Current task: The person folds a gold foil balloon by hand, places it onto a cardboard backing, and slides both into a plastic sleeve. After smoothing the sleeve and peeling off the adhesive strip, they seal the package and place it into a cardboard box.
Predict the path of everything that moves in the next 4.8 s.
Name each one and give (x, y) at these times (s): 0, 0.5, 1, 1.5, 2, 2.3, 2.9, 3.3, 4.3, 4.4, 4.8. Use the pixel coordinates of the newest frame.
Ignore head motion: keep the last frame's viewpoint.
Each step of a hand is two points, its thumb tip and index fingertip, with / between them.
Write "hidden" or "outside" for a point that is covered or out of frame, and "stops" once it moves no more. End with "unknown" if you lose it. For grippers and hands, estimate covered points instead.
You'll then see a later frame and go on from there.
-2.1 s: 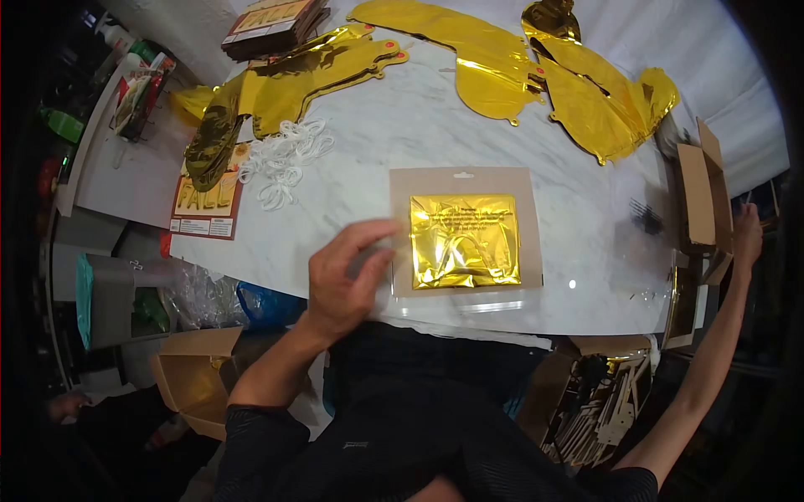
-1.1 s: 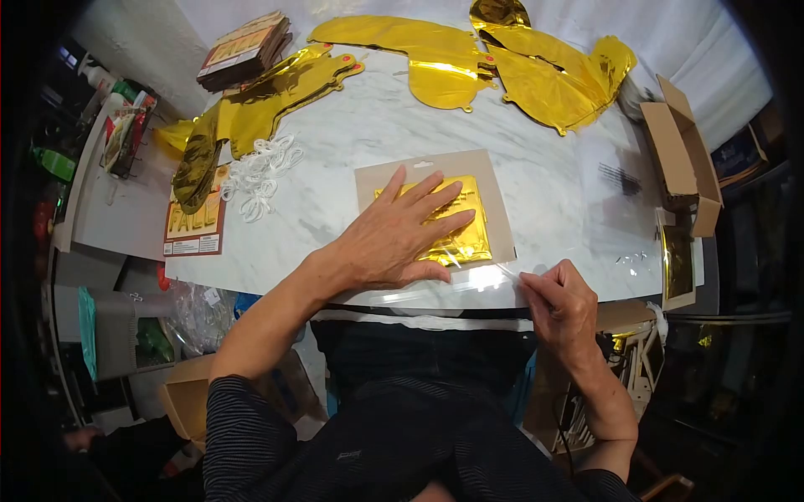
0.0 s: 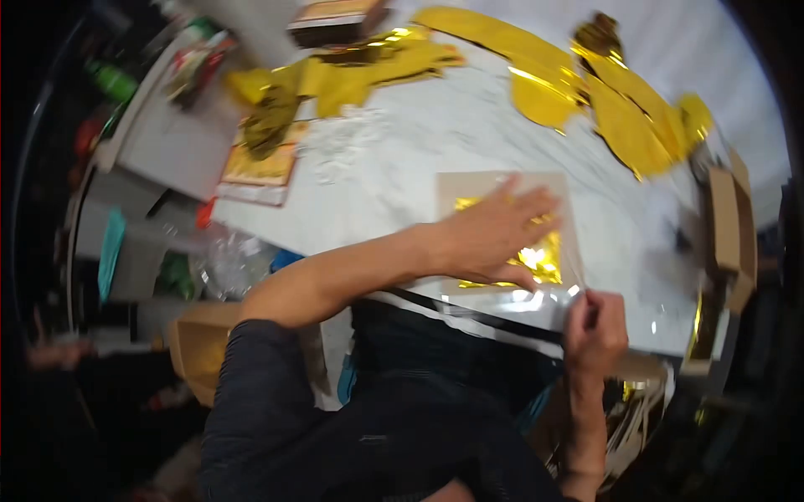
right hand: (589, 299)/(591, 296) (583, 291)/(589, 290) (579, 282)/(583, 282) (576, 283)/(582, 280) (582, 296)/(587, 291) (574, 295)/(579, 287) (577, 285)/(587, 273) (570, 278)/(570, 270) (596, 332)/(590, 316) (593, 321)/(588, 306) (590, 310)/(594, 300)

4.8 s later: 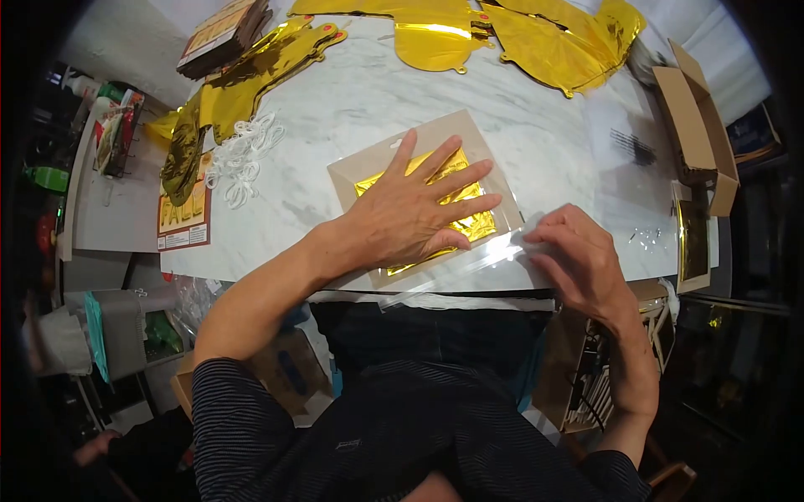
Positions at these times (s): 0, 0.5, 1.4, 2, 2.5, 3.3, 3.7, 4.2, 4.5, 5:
gold foil balloon package in clear sleeve with cardboard backing: (425, 197) (424, 197) (425, 206) (421, 206) (421, 206) (417, 215) (416, 215) (416, 212) (410, 206) (407, 200)
left hand: (465, 249)/(498, 203) (465, 247)/(497, 202) (461, 264)/(490, 201) (368, 224)/(370, 190) (388, 320)/(400, 289) (353, 296)/(365, 292) (370, 286)/(364, 289) (363, 275)/(352, 273) (358, 273)/(348, 265) (439, 328)/(436, 252)
right hand: (541, 259)/(541, 248) (532, 248)/(541, 245) (654, 313)/(656, 292) (651, 306)/(657, 302) (572, 263)/(578, 254) (494, 298)/(489, 247) (473, 294)/(465, 257) (487, 259)/(499, 244) (488, 236)/(509, 225) (486, 231)/(517, 218)

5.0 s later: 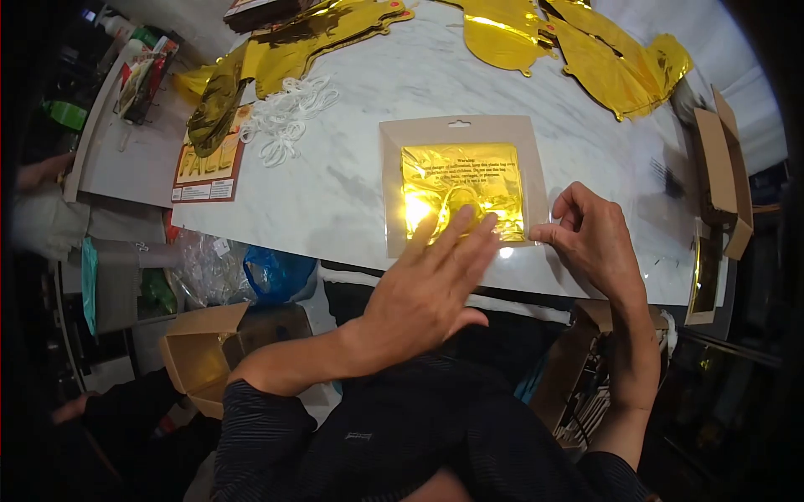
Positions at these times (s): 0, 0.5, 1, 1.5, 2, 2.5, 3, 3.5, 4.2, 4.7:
gold foil balloon package in clear sleeve with cardboard backing: (462, 188) (465, 184) (475, 165) (489, 145) (743, 327) (672, 434) (641, 414) (635, 440) (630, 437) (668, 389)
left hand: (479, 322)/(493, 244) (467, 307)/(487, 233) (466, 314)/(456, 208) (387, 146)/(342, 63) (575, 253)/(573, 167) (498, 209)/(504, 190) (495, 208)/(496, 190) (497, 210)/(496, 193) (495, 212)/(496, 198) (494, 210)/(498, 201)
right hand: (537, 232)/(567, 224) (566, 168)/(582, 162) (529, 110)/(542, 116) (591, 149)/(594, 141) unknown

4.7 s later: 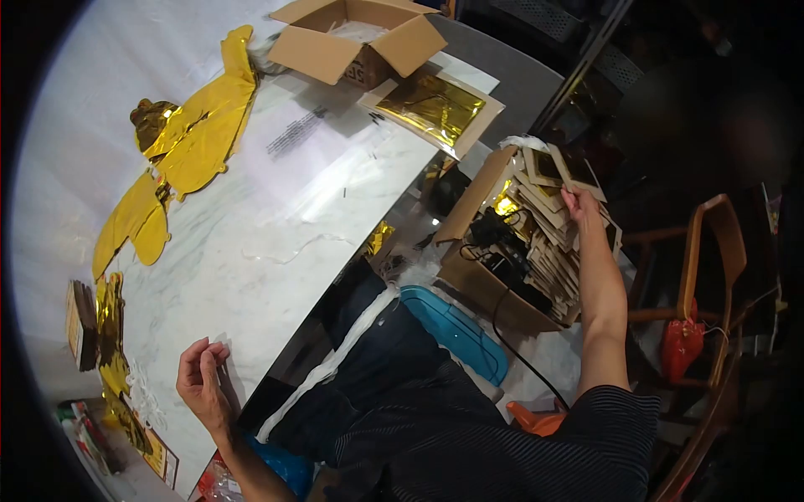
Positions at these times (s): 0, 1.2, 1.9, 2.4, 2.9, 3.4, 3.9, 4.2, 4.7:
gold foil balloon package in clear sleeve with cardboard backing: (578, 171) (549, 163) hidden hidden hidden hidden hidden hidden hidden
left hand: (204, 352)/(205, 340) (204, 350)/(206, 342) (204, 365)/(202, 358) (208, 367)/(209, 364) (204, 365)/(206, 361) (193, 359)/(202, 352) (194, 352)/(204, 344) (198, 352)/(207, 346) (203, 360)/(212, 358)
right hand: (571, 184)/(568, 182) (546, 172)/(552, 178) (380, 393)/(392, 385) (435, 327)/(447, 322) (397, 370)/(408, 363) (327, 372)/(339, 363) (336, 401)/(348, 389) (343, 401)/(356, 389) (352, 392)/(368, 379)

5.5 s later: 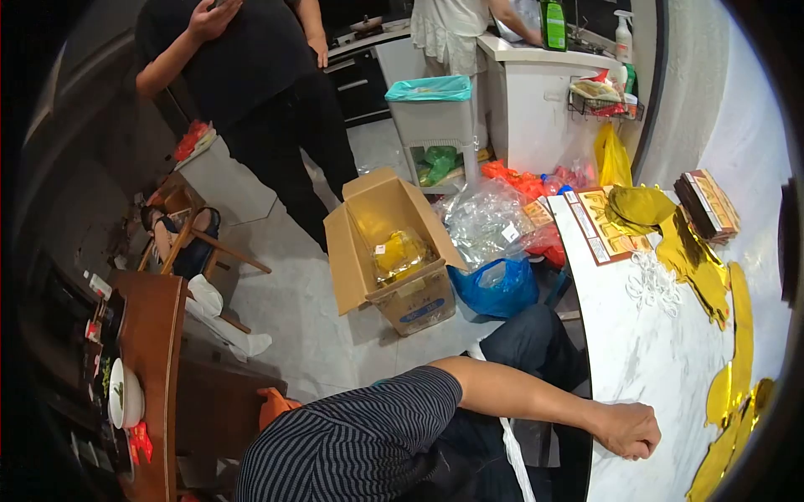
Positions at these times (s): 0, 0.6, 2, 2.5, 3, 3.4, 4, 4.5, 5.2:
right hand: (499, 480)/(487, 491) outside outside outside outside outside outside outside outside

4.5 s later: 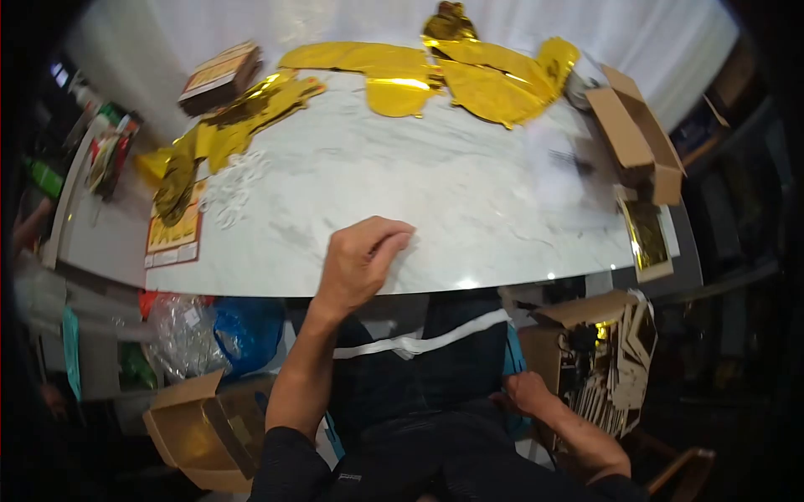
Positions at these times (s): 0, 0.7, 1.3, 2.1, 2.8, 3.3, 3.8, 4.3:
right hand: (492, 396)/(509, 390) (502, 386)/(507, 390) (500, 388)/(505, 391) (504, 391)/(502, 383) (501, 393)/(501, 385) (502, 390)/(502, 382) (505, 381)/(503, 381) (536, 376)/(536, 382)

